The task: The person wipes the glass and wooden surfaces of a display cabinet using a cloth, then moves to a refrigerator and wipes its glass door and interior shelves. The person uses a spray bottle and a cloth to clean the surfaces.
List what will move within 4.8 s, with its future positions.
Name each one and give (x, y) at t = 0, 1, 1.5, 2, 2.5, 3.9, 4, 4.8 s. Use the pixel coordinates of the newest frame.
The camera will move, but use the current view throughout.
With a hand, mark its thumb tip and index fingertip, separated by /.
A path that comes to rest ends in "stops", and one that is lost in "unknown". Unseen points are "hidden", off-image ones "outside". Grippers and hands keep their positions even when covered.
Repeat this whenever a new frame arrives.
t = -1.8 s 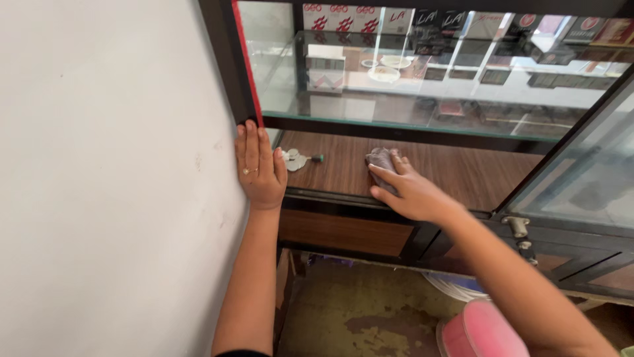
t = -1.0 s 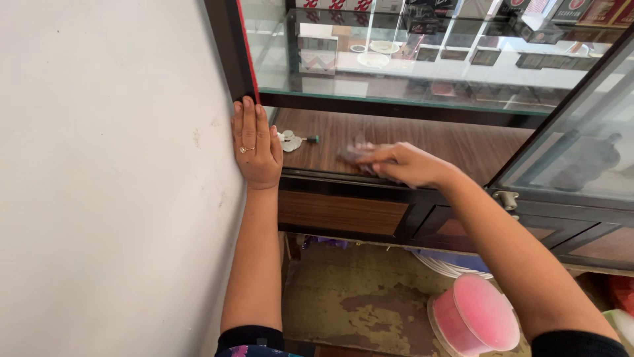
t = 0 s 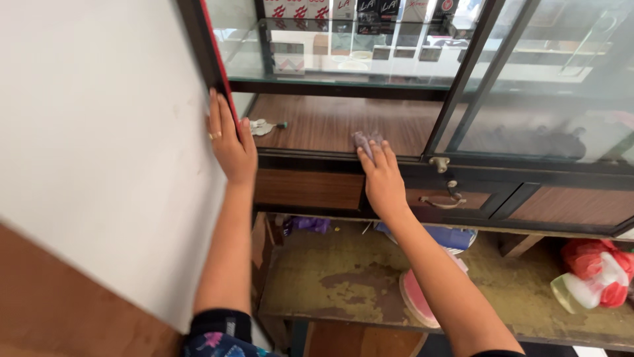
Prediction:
purple-grey cloth: (368, 144) (335, 241) (378, 135) (408, 149) (275, 205) (390, 150) (404, 152) (376, 146)
left hand: (243, 119)/(222, 98) (327, 243)/(330, 233) (381, 140)/(369, 146) (419, 168)/(416, 155) (276, 212)/(268, 204) (398, 148)/(391, 152) (415, 149)/(407, 150) (376, 151)/(377, 153)
right hand: (374, 170)/(362, 147) (393, 293)/(385, 272) (453, 287)/(441, 275) (426, 274)/(415, 265) (453, 287)/(445, 279) (488, 310)/(477, 302) (486, 306)/(475, 299) (483, 314)/(473, 306)

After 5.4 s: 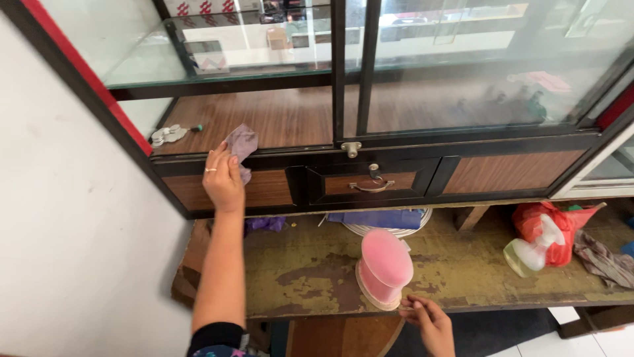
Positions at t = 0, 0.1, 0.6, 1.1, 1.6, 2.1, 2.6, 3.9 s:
purple-grey cloth: (240, 149) (247, 146) (380, 239) (433, 151) (392, 157) (435, 147) (469, 141) (469, 240)
black-framed sliding glass door with lock: (475, 64) (475, 64) (475, 64) (475, 64) (475, 64) (475, 64) (475, 64) (491, 53)
left hand: (234, 152)/(232, 149) (246, 155)/(245, 149) (346, 232)/(371, 232) (308, 157)/(306, 136) (310, 158)/(303, 141) (310, 161)/(303, 143) (310, 162)/(302, 144) (340, 116)/(330, 102)
right hand: (419, 304)/(411, 296) (421, 305)/(413, 298) (380, 253)/(394, 226) (435, 175)/(441, 155) (379, 174)/(369, 163) (411, 157)/(412, 150) (471, 144)/(475, 147) (467, 245)/(475, 237)

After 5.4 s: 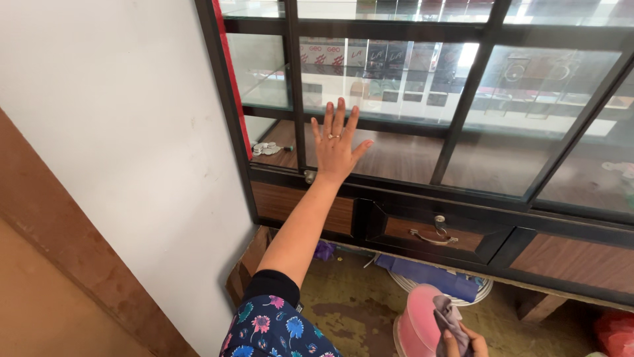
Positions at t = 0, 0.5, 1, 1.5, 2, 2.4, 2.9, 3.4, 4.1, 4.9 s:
purple-grey cloth: (450, 324) (440, 317) (435, 319) (448, 334) (461, 338) (499, 300) (481, 232) (463, 208) (422, 202) (398, 208)
black-framed sliding glass door with lock: (381, 89) (367, 93) (363, 96) (360, 99) (358, 122) stops
left hand: (372, 142)/(357, 109) (333, 136)/(314, 104) (317, 135)/(297, 102) (310, 134)/(291, 101) (317, 132)/(297, 104) (390, 190)/(386, 166) (389, 192)/(387, 170) (378, 190)/(384, 170) (378, 192)/(382, 172) (372, 197)/(376, 174)
right hand: (448, 326)/(457, 322) (436, 319)/(446, 313) (433, 323)/(443, 315) (446, 337)/(456, 330) (459, 342)/(467, 334) (498, 305)/(509, 295) (482, 237)/(482, 233) (457, 213)/(463, 212) (408, 205)/(412, 200) (389, 209)/(389, 201)

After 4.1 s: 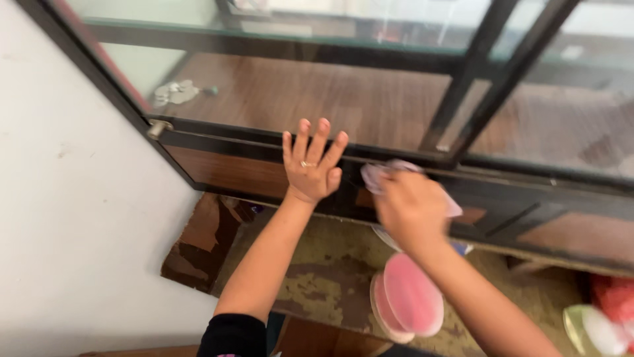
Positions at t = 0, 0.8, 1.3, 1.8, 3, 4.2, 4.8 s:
purple-grey cloth: (401, 185) (365, 193) (506, 206) (484, 210) (493, 251) (490, 185) (480, 246)
left hand: (337, 165)/(344, 131) (326, 176)/(335, 136) (329, 174)/(333, 133) (336, 176)/(333, 133) (334, 208)/(338, 153) (382, 181)/(382, 144) (381, 183)/(386, 148)
right hand: (381, 188)/(385, 183) (352, 193)/(352, 183) (492, 207)/(491, 196) (473, 209)/(486, 210) (497, 269)/(495, 246) (483, 194)/(497, 184) (488, 263)/(496, 242)

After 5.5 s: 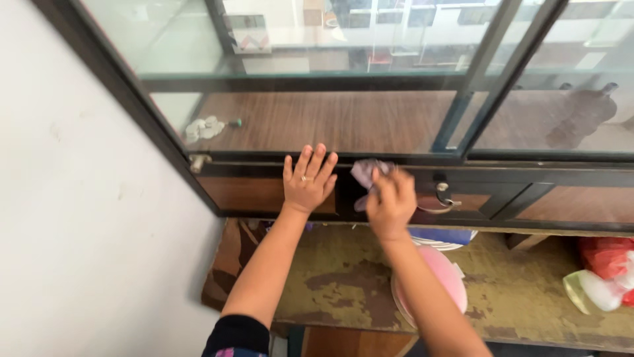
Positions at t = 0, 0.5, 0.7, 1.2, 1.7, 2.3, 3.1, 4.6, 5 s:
purple-grey cloth: (371, 178) (401, 205) (349, 194) (347, 209) (497, 227) (488, 217) outside outside (523, 221)
left hand: (334, 172)/(334, 150) (333, 174)/(335, 152) (332, 175)/(333, 153) (330, 175)/(331, 154) (328, 176)/(328, 154) (329, 178)/(326, 154) (327, 179)/(321, 152) (358, 189)/(360, 167) (358, 189)/(363, 165)
right hand: (376, 185)/(377, 177) (413, 195)/(420, 199) (354, 191)/(362, 182) (345, 213)/(341, 206) (488, 227)/(484, 221) (479, 224)/(476, 222) outside outside (513, 221)/(520, 216)

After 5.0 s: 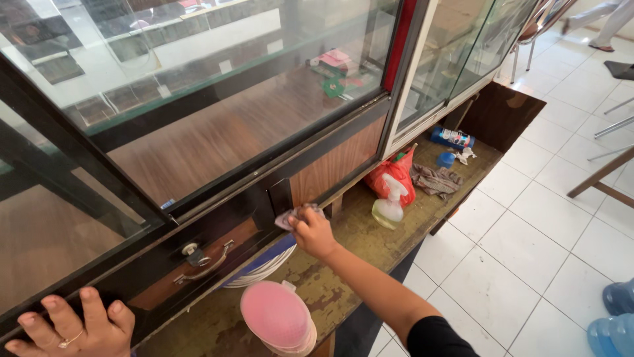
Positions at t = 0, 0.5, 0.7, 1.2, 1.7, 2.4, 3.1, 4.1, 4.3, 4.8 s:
purple-grey cloth: (295, 218) (257, 165) (267, 174) (332, 185) (246, 199) (207, 228) (123, 305) outside outside outside
right hand: (290, 223)/(289, 217) (253, 190)/(260, 162) (277, 190)/(266, 177) (346, 188)/(345, 175) (251, 203)/(258, 205) (218, 236)/(197, 240) (118, 320)/(109, 320) outside outside outside

